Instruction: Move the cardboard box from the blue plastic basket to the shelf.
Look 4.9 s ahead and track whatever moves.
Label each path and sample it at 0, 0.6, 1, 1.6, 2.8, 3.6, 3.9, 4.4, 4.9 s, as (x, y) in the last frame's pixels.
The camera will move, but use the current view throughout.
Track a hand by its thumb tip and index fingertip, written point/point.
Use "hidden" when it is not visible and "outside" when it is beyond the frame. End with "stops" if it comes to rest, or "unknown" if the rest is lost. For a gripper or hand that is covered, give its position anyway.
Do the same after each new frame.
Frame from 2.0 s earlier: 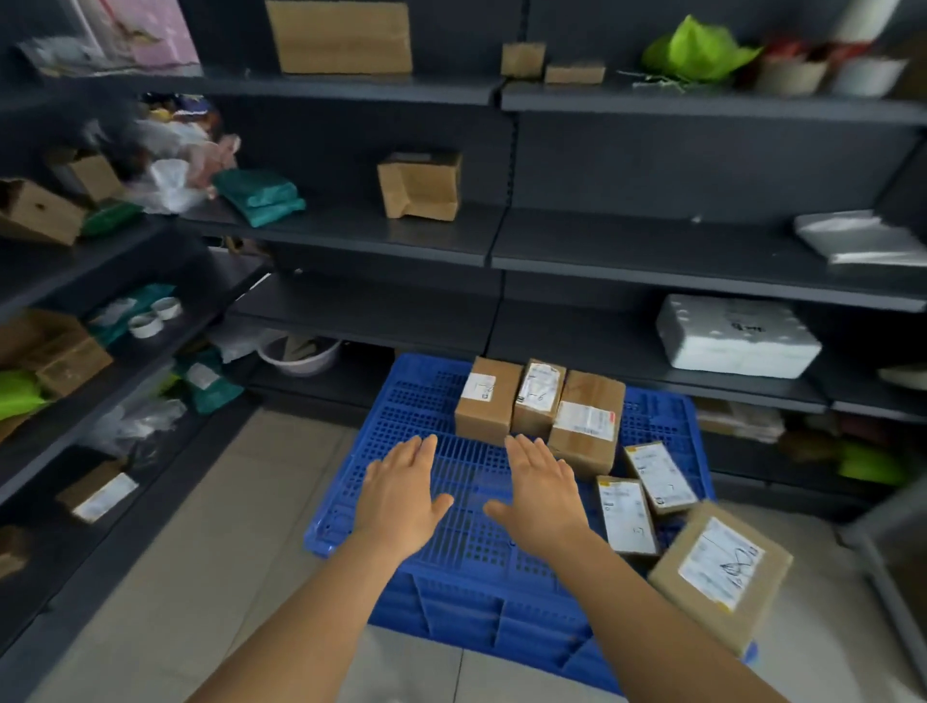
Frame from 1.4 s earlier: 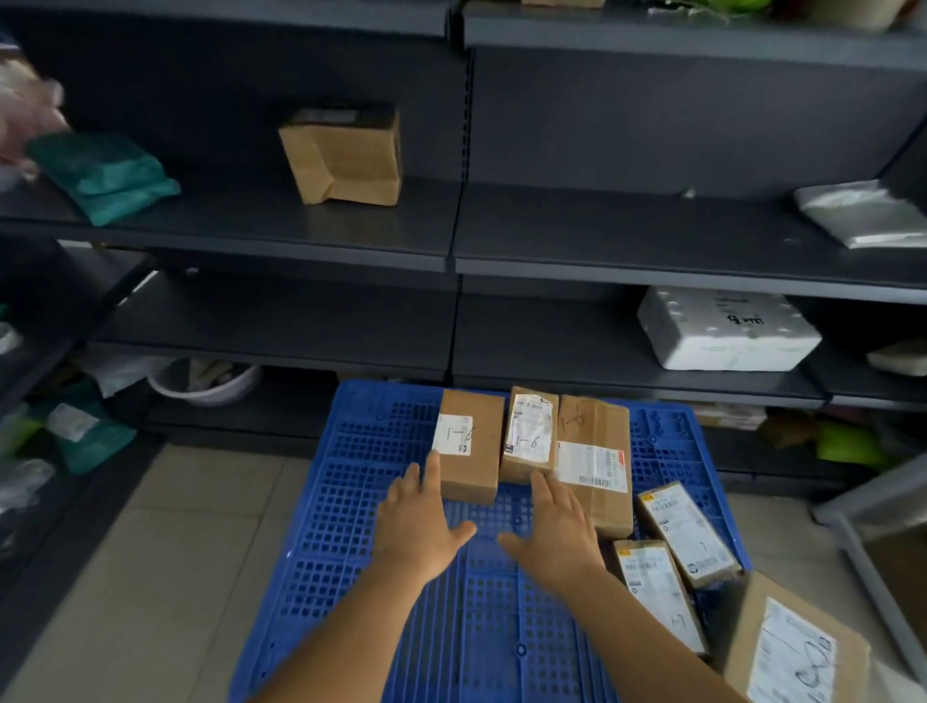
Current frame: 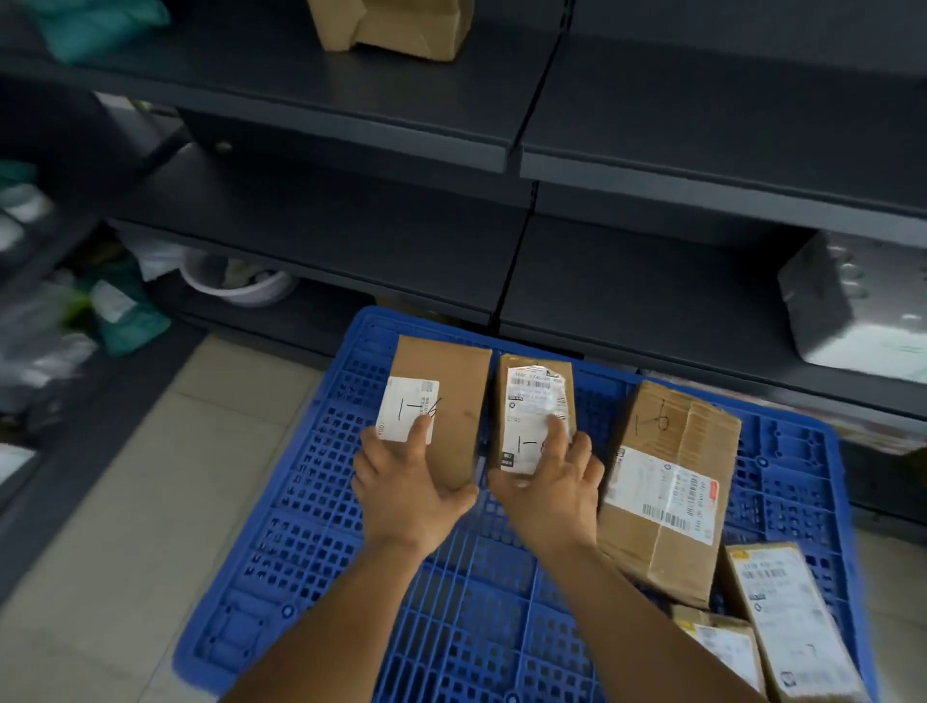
brown box with small label marked 1-6: (433, 407) outside hidden hidden hidden hidden hidden hidden hidden
narrow box with large label marked 1-6: (535, 417) (6, 333) hidden hidden hidden hidden hidden hidden hidden
left hand: (478, 480)/(420, 407) outside unknown
right hand: (499, 462)/(560, 409) outside unknown

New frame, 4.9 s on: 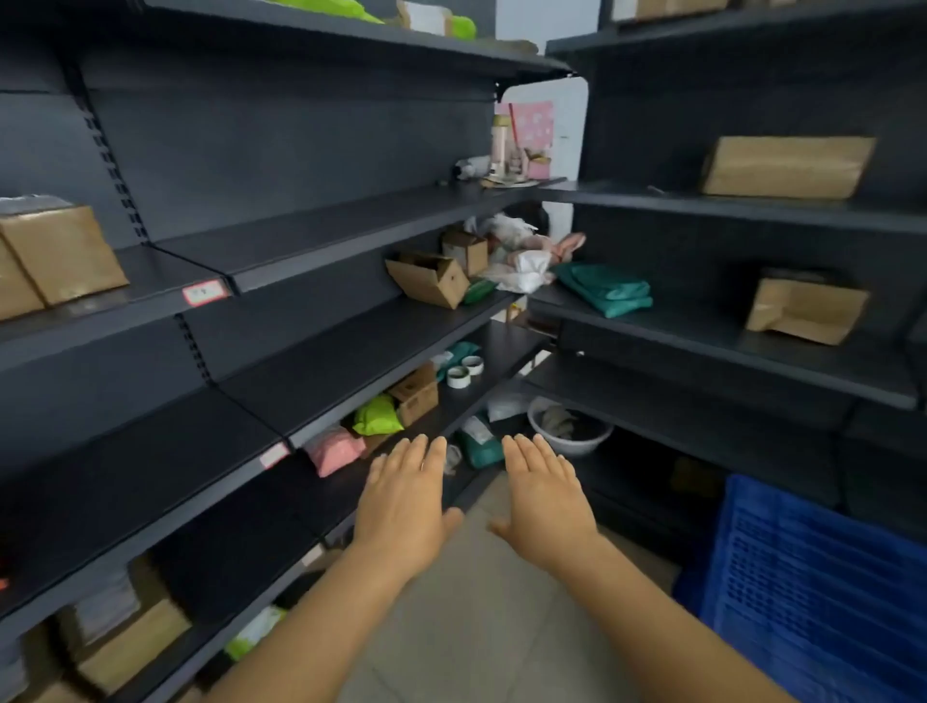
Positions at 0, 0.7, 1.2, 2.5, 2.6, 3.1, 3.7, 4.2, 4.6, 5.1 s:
long taped box with red-cornered label: hidden outside outside outside outside outside outside (740, 418) (496, 337) (277, 218)
left hand: (468, 492)/(441, 418) outside/(885, 579) outside outside outside outside outside/(883, 508) (725, 516)/(662, 438) (494, 441)/(416, 366) (276, 278)/(207, 220)
right hand: (484, 505)/(508, 421) outside outside outside outside outside outside (760, 518)/(771, 413) (530, 433)/(538, 327) (315, 266)/(321, 208)

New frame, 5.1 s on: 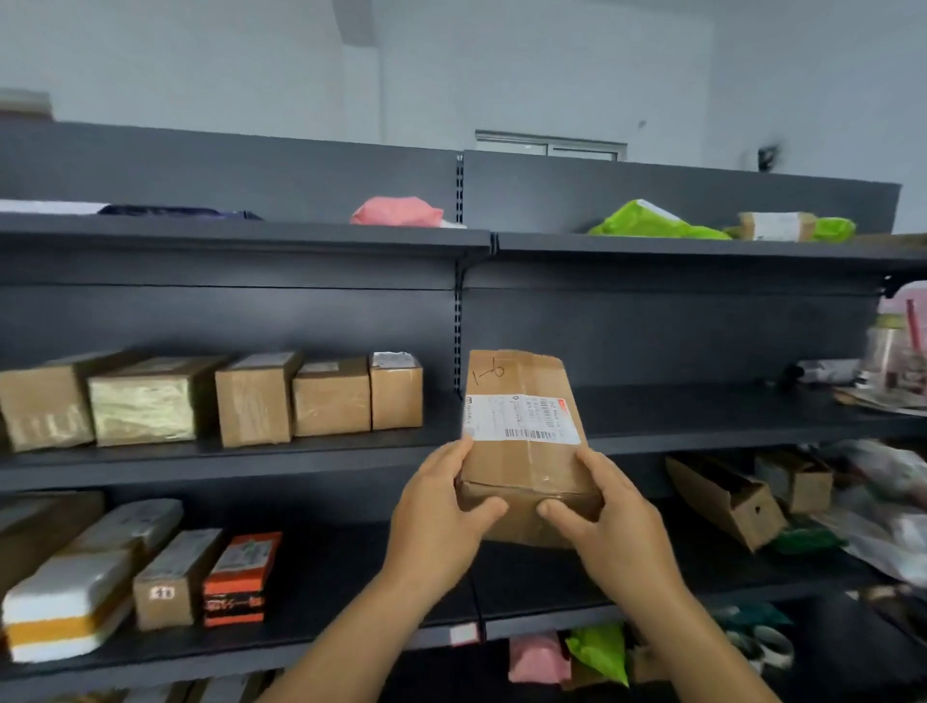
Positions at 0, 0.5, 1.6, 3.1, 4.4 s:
long taped box with red-cornered label: (523, 439) (480, 404) (453, 401) stops
left hand: (501, 496)/(468, 423) (466, 416)/(468, 386) (482, 464)/(472, 405) unknown
right hand: (545, 497)/(577, 432) (500, 416)/(504, 386) (498, 475)/(518, 412) unknown

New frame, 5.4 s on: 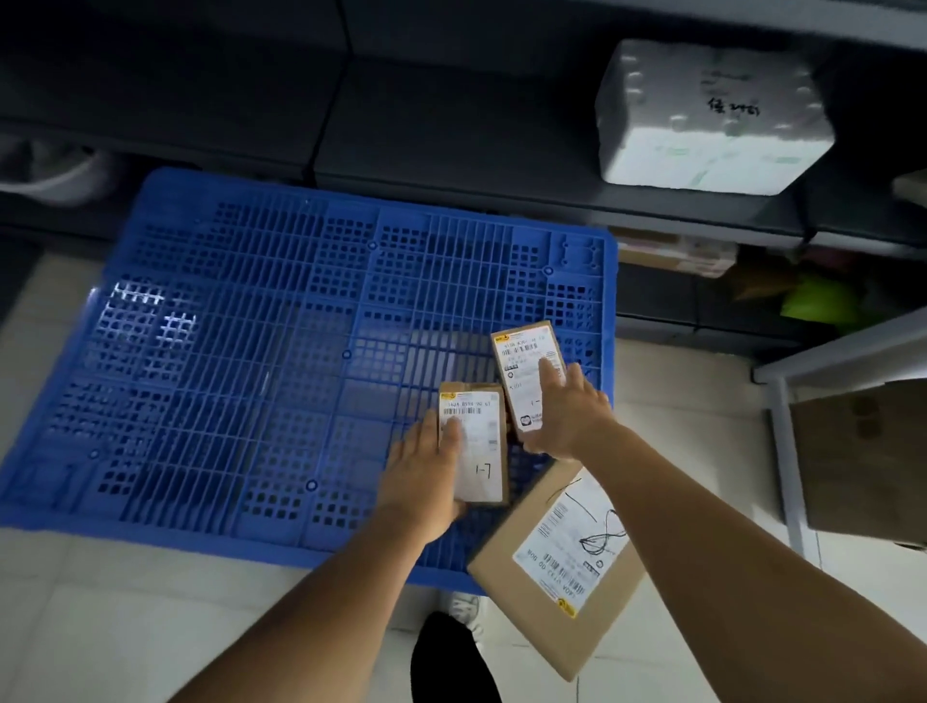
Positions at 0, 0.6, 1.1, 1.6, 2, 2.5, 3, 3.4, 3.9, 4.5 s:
small box marked 1-7: (472, 444) (441, 374) (349, 340) outside hidden hidden hidden hidden hidden hidden
small box marked 1-7 with logo on label: (530, 377) (506, 369) (434, 323) (18, 282) hidden hidden hidden hidden hidden hidden
left hand: (461, 495)/(453, 407) (446, 429)/(409, 364) (370, 405)/(313, 330) outside unknown
right hand: (524, 440)/(545, 354) (514, 419)/(548, 349) (446, 383)/(469, 288) (56, 393)/(39, 202) unknown

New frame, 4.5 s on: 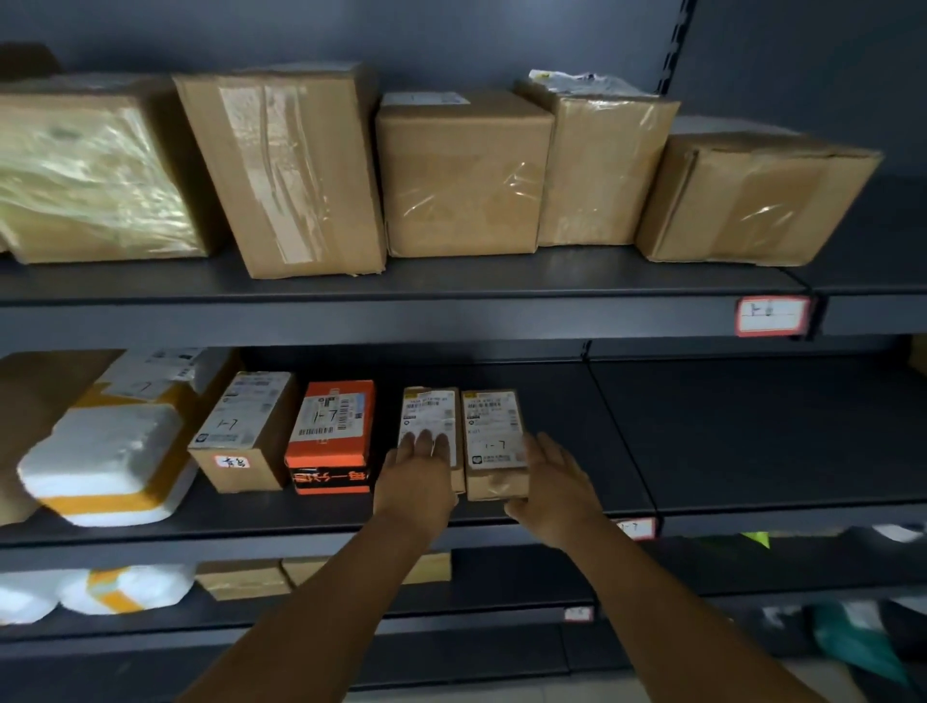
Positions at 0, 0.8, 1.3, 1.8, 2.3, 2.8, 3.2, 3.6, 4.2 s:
left hand: (451, 488)/(439, 423) outside unknown
right hand: (505, 498)/(526, 425) outside unknown

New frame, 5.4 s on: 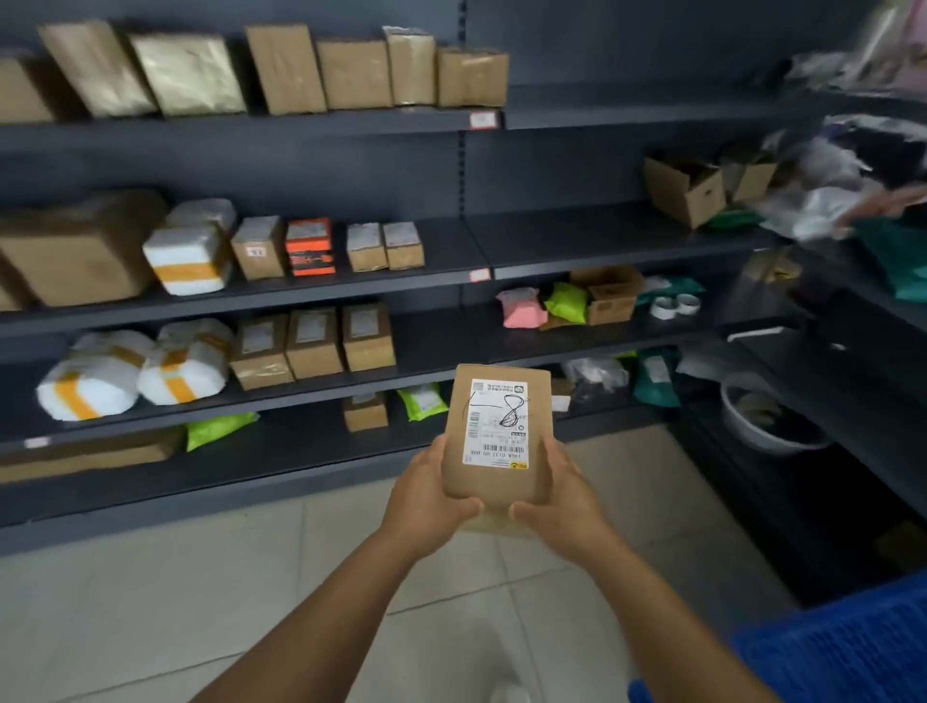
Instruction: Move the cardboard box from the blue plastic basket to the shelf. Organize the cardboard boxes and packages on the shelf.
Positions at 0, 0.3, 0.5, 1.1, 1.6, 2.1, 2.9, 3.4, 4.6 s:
cardboard box marked 1-8: (498, 439) (449, 388) (442, 358) (432, 347) (422, 328) (411, 313) (411, 313) hidden hidden
box wrapped in shiny yellowish tape: (196, 74) (196, 74) (196, 74) (196, 74) (196, 74) (196, 74) (196, 74) (196, 74) (154, 67)
tall brown box with clear tape strip: (287, 68) (287, 68) (287, 68) (287, 68) (287, 68) (287, 68) (287, 68) (287, 68) (218, 57)
left hand: (482, 500)/(462, 432) (437, 427)/(417, 381) (434, 386)/(416, 354) (426, 365)/(417, 346) (406, 339)/(412, 326) (407, 340)/(401, 313) (279, 163)/(247, 107) (167, 82)/(129, 4) (128, 57)/(135, 19)
right hand: (509, 506)/(536, 426) (462, 430)/(474, 377) (457, 388)/(459, 349) (441, 365)/(444, 344) (432, 342)/(434, 321) (412, 342)/(425, 320) (292, 168)/(303, 113) (194, 97)/(192, 17) (203, 55)/(181, 8)

